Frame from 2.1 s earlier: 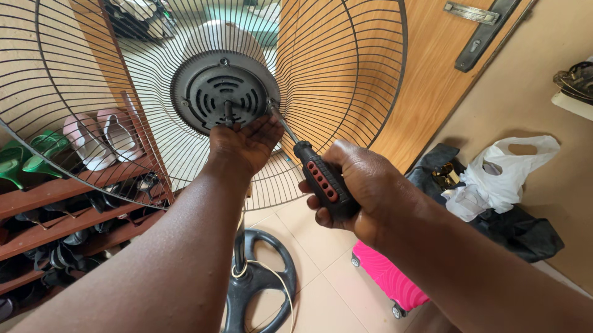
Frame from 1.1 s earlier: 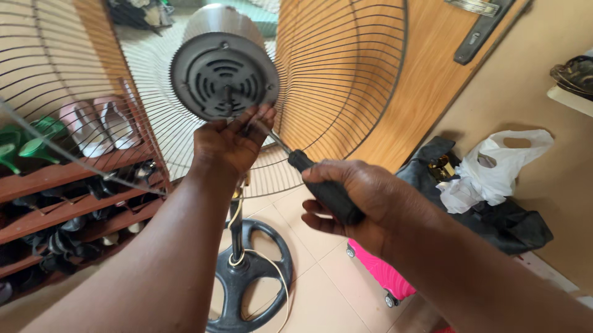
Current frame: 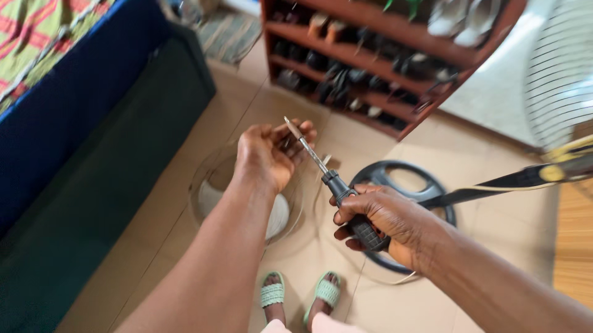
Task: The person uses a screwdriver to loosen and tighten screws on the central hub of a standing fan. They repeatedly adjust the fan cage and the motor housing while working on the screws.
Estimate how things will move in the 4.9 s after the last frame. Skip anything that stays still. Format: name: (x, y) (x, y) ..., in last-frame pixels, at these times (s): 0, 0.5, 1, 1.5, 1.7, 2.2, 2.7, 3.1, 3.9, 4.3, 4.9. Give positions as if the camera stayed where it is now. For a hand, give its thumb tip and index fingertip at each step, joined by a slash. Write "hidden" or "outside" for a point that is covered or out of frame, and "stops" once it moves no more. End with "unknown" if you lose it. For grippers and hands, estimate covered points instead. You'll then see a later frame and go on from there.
black and red screwdriver: (338, 189) (328, 171) (296, 81) (298, 84) (303, 120) (294, 161) (319, 183) (307, 190) (295, 188) stops
left hand: (268, 132)/(297, 125) (248, 153)/(266, 149) (211, 79)/(213, 82) (217, 94)/(221, 96) (231, 124)/(240, 119) (260, 177)/(266, 164) (263, 195)/(268, 184) (238, 148)/(248, 139) (245, 124)/(253, 134) (254, 127)/(262, 130) (258, 128)/(266, 128)
right hand: (339, 214)/(339, 209) (324, 184)/(327, 186) (290, 101)/(292, 97) (292, 110)/(293, 103) (299, 140)/(299, 136) (286, 184)/(290, 181) (294, 193)/(295, 198) (292, 198)/(298, 208) (290, 191)/(290, 201) (294, 187)/(287, 197) (296, 187)/(290, 197)

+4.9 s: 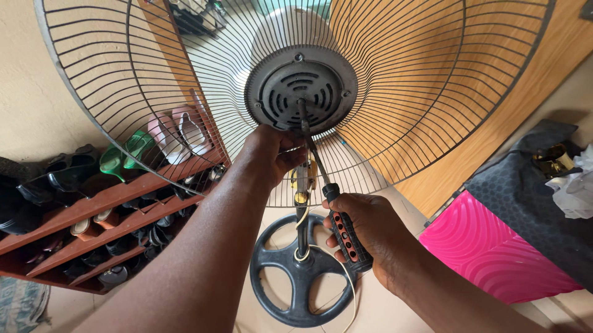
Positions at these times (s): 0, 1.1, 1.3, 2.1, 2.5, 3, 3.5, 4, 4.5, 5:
black and red screwdriver: (334, 201) (335, 200) (335, 192) (332, 191) (333, 190) (329, 195) (323, 201) (321, 202) (313, 202) (330, 206)
left hand: (287, 133)/(296, 133) (293, 147)/(302, 137) (296, 149)/(305, 134) (301, 147)/(307, 131) (301, 149)/(308, 132) (306, 148)/(319, 146) (324, 159)/(329, 167) (320, 162)/(331, 165) (321, 165)/(317, 174) (340, 195)/(329, 206)
right hand: (334, 202)/(327, 211) (329, 201)/(332, 213) (330, 194)/(332, 205) (327, 190)/(331, 207) (328, 190)/(332, 206) (328, 192)/(327, 208) (315, 187)/(328, 195) (333, 212)/(325, 230) (307, 221)/(318, 236) (321, 226)/(330, 236)

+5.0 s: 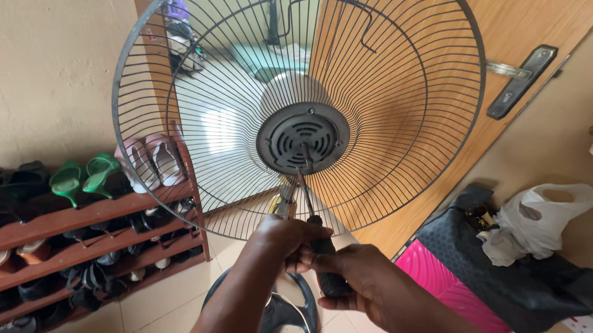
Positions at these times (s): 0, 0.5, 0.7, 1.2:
black and red screwdriver: (320, 239) (320, 226) stops
left hand: (328, 228)/(317, 239) (315, 212)/(321, 222) (326, 217)/(324, 238) (325, 222)/(325, 232)
right hand: (313, 256)/(318, 267) (342, 239)/(327, 253) (336, 248)/(326, 256) (345, 235)/(323, 269)

